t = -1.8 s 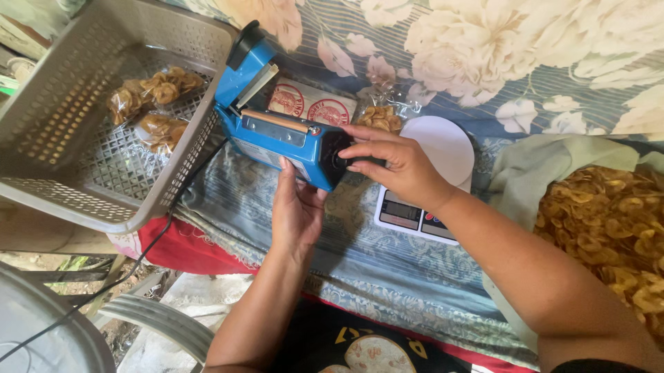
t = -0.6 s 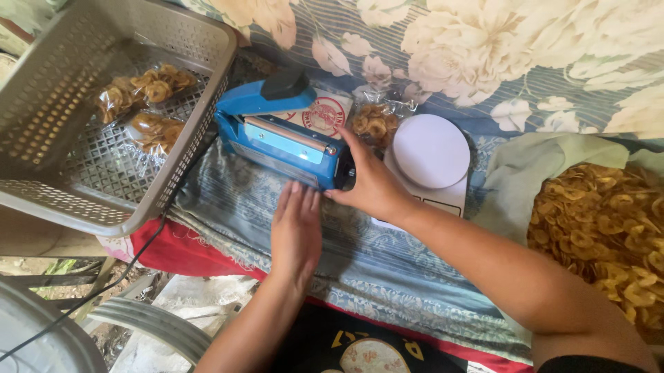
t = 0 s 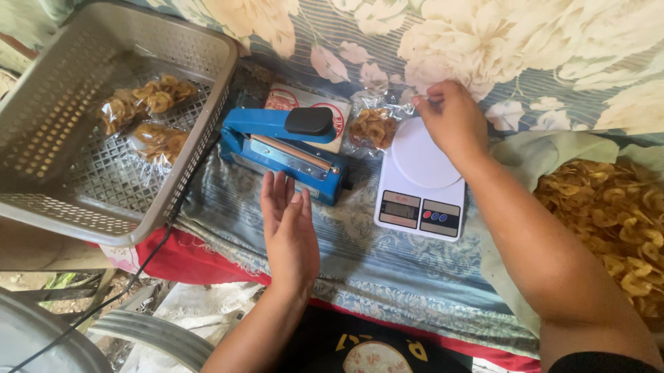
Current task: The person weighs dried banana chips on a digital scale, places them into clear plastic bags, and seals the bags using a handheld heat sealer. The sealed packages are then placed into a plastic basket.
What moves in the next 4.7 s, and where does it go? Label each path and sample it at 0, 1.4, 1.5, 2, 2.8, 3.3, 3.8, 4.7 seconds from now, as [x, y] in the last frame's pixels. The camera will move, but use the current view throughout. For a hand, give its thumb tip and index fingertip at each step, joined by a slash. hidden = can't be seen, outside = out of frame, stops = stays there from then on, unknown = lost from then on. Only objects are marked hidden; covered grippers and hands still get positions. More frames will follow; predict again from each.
small clear packet of banana chips: [373, 125] [309, 150] [308, 149] [308, 147] [295, 129] stops
left hand: [294, 198]/[267, 172] [294, 181]/[287, 163] [294, 181]/[287, 165] [301, 182]/[281, 165] [301, 182]/[278, 164] [300, 181]/[278, 163] [300, 182]/[278, 166] [270, 168]/[281, 178]
right hand: [415, 105]/[429, 96] [326, 195]/[311, 188] [324, 195]/[311, 180] [346, 133]/[331, 110] [330, 169]/[311, 142] [331, 172]/[312, 147] [332, 172]/[313, 147] [338, 173]/[316, 151]

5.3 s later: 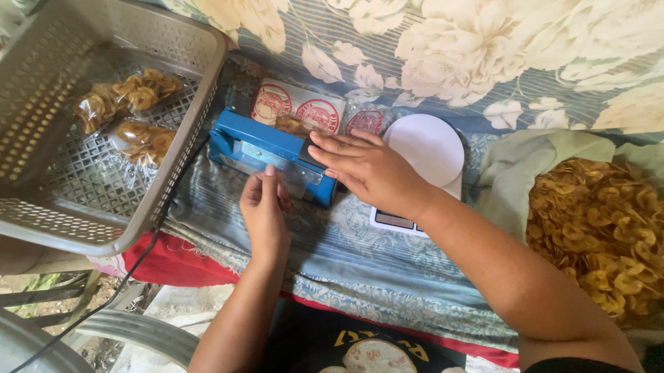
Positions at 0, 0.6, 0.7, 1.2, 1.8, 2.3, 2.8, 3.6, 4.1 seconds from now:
small clear packet of banana chips: [290, 127] [291, 124] [290, 127] [336, 154] [483, 139] [474, 142] stops
left hand: [268, 168]/[279, 180] [272, 167]/[282, 181] [270, 165]/[279, 179] [337, 164]/[348, 174] [472, 126]/[470, 86] [465, 137]/[474, 117] [460, 137]/[469, 125] [456, 134]/[464, 131] [460, 115]/[470, 119]
right hand: [331, 175]/[310, 150] [331, 173]/[309, 147] [324, 177]/[303, 150] [388, 184]/[366, 115] [478, 144]/[469, 124] [474, 143]/[465, 124] [474, 144]/[465, 122] [510, 131]/[499, 119] [523, 127]/[515, 103]

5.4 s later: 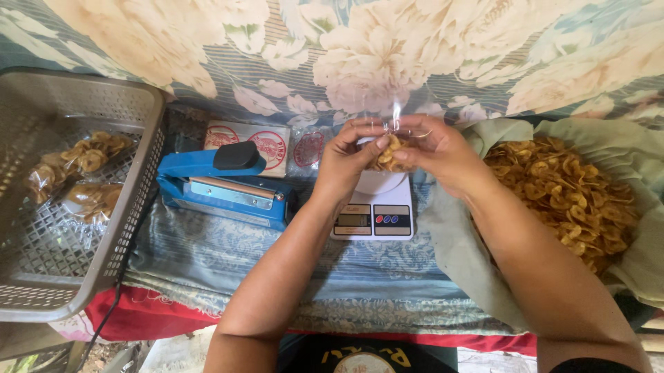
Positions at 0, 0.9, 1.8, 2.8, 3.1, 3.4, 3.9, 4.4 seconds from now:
small clear packet of banana chips: [390, 147] [394, 149] [55, 159] [105, 137] stops
left hand: [385, 142]/[384, 133] [378, 135]/[380, 129] [113, 128]/[106, 111] [306, 156]/[299, 150] [308, 156]/[302, 151] [303, 160]/[298, 157] [299, 152]/[290, 138] [299, 157]/[294, 151]
right hand: [402, 153]/[396, 127] [405, 156]/[392, 136] [320, 154]/[300, 152] [293, 155]/[288, 146] [282, 149]/[279, 143] [284, 154]/[283, 144] [294, 143]/[292, 139] [285, 156]/[281, 148]

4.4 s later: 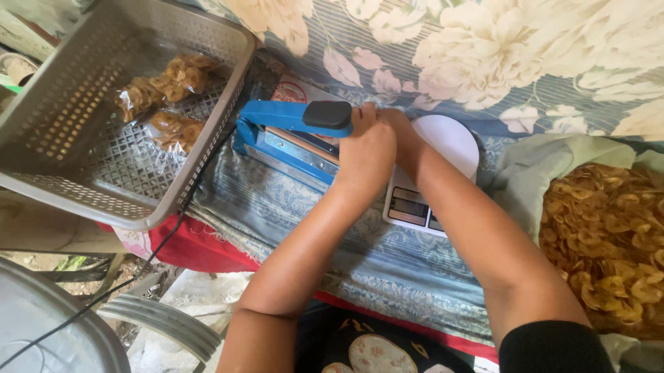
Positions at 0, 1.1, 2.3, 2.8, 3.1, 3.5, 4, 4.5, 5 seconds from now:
clear plastic bag: hidden [481, 145] [528, 162] [561, 120] [580, 138] [600, 134] [586, 104] [588, 121] [563, 114]
left hand: [381, 136]/[377, 129] [482, 123]/[484, 126] [562, 131]/[517, 146] [574, 134]/[542, 141] [575, 132]/[562, 124] [581, 151]/[611, 131] [608, 154]/[632, 146] [574, 153]/[609, 136] [562, 139]/[597, 110]
right hand: [360, 133]/[357, 124] [556, 104]/[545, 98] [527, 157]/[530, 144] [579, 142]/[596, 127] [610, 131]/[622, 122] [618, 142]/[628, 125] [625, 228]/[619, 214] [653, 214]/[649, 207] [615, 238]/[611, 224]

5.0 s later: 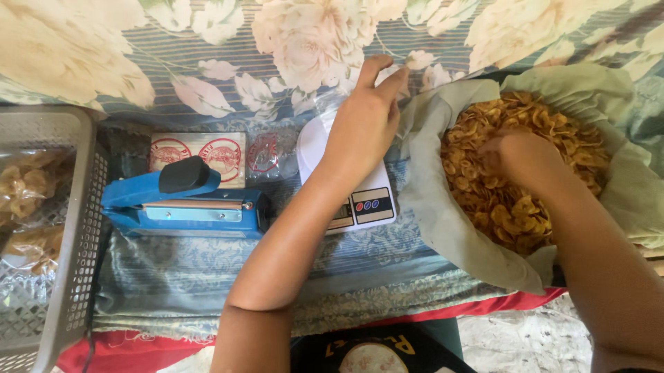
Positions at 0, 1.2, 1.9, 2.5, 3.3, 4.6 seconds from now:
clear plastic bag: [382, 83] [391, 85] [401, 101] [396, 94] [392, 97] [384, 101]
left hand: [391, 104]/[404, 70] [391, 106]/[403, 74] [396, 108]/[403, 76] [382, 94]/[394, 77] [382, 96]/[391, 73] [366, 97]/[373, 56]
right hand: [486, 161]/[479, 150] [491, 170]/[489, 165] [406, 99]/[407, 86] [508, 164]/[490, 150] [505, 120]/[496, 118] [439, 77]/[440, 63]

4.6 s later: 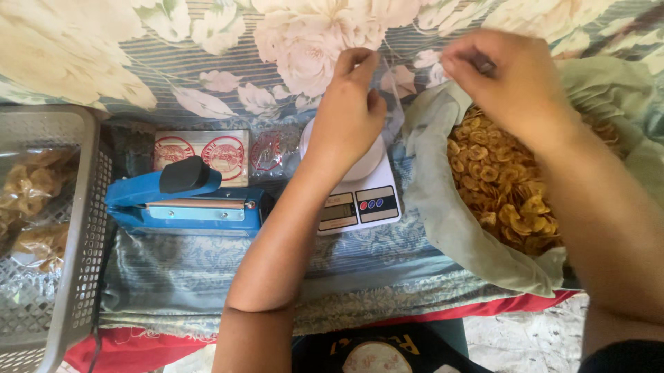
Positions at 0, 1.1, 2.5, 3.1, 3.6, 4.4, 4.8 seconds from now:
clear plastic bag: [388, 99] [379, 96] [387, 95] [393, 96] [409, 102] [394, 99] [391, 99]
left hand: [370, 95]/[376, 53] [359, 92]/[365, 50] [368, 92]/[373, 47] [372, 92]/[377, 48] [393, 106]/[398, 65] [375, 96]/[380, 52] [372, 95]/[377, 53]
right hand: [444, 74]/[445, 59] [462, 109]/[471, 104] [470, 80]/[475, 73] [506, 157]/[507, 144] [434, 78]/[434, 65] [488, 143]/[480, 133] [500, 121]/[488, 118]

